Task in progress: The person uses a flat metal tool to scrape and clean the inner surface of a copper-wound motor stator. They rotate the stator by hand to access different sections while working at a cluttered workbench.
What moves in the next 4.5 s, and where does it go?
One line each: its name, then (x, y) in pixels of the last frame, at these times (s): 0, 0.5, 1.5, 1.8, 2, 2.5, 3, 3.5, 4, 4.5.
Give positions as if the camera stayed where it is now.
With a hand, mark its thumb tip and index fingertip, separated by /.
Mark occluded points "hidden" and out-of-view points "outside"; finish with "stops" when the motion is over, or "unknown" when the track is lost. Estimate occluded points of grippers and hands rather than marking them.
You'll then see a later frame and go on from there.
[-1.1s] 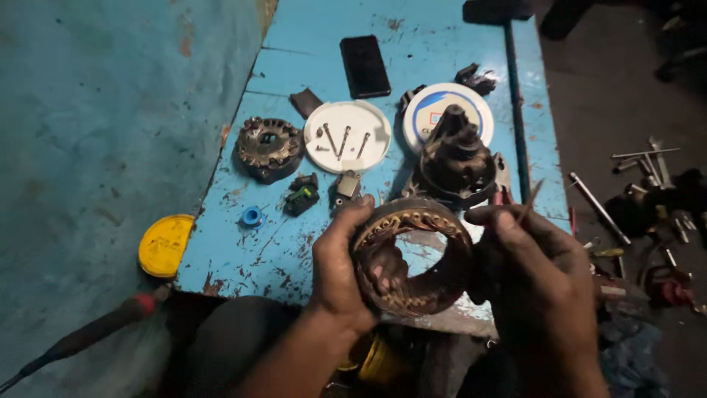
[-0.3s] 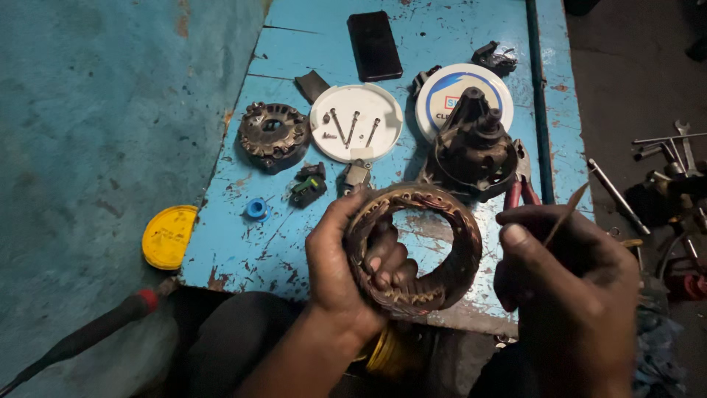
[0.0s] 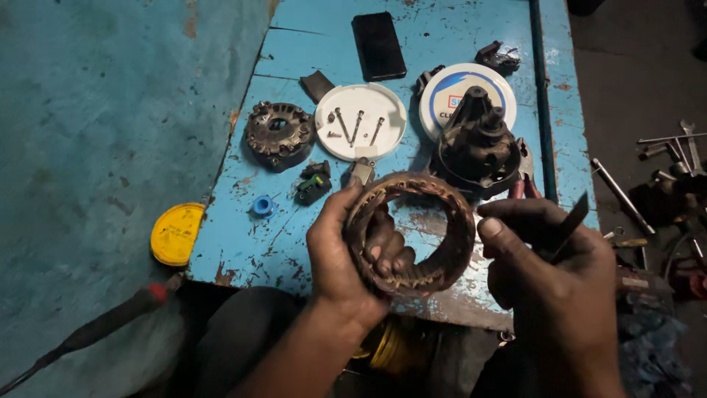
copper-wound stator ring: (410, 234) (401, 229) (402, 227) (390, 221) (382, 203) (381, 205) (370, 221) (375, 217) (373, 212) (378, 225)
flat dark metal scraper: (566, 228) (536, 224) (529, 198) (482, 210) (434, 227) (452, 233) hidden hidden hidden hidden
left hand: (349, 184)/(376, 210) (389, 181)/(408, 203) (364, 188)/(399, 185) (341, 177)/(381, 170) (322, 171)/(368, 161) (322, 180)/(363, 154) (310, 205)/(346, 186) (315, 198)/(367, 208) (320, 190)/(360, 199) (323, 195)/(363, 212)
right hand: (492, 224)/(491, 216) (470, 231)/(480, 202) (494, 218)/(491, 206) (479, 242)/(479, 217) (447, 272)/(452, 238) (440, 265)/(456, 240) (563, 277)/(583, 247) (550, 258)/(571, 224) (529, 249)/(550, 209) (527, 273)/(551, 229)

